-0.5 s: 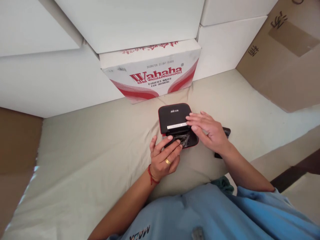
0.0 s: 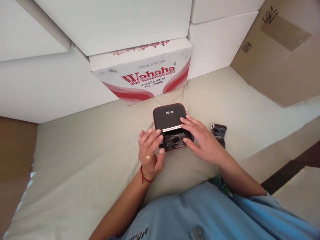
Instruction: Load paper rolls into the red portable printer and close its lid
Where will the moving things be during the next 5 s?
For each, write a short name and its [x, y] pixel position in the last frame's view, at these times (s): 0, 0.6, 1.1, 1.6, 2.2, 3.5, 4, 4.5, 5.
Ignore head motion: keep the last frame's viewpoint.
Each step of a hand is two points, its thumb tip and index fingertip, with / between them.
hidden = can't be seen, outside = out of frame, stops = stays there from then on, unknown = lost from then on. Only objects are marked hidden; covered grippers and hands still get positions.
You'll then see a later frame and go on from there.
black paper roll: hidden hidden hidden [170, 125] [177, 123] [194, 149] stops
black paper roll: [218, 131] [218, 131] [218, 131] [218, 131] [218, 131] [248, 149] [170, 123] [167, 122] [170, 123]
left hand: [162, 148]/[164, 137] [161, 141]/[151, 127] [159, 135]/[142, 117] [153, 133]/[151, 123] [154, 131]/[147, 144] [117, 207]/[124, 190] [122, 188]/[128, 181] [174, 148]/[179, 140] [174, 151]/[182, 144]
right hand: [184, 138]/[178, 128] [187, 139]/[181, 129] [203, 126]/[197, 128] [178, 120]/[175, 123] [183, 129]/[177, 121] [204, 132]/[200, 122] [175, 122]/[169, 119] [173, 121]/[169, 118] [178, 96]/[174, 89]

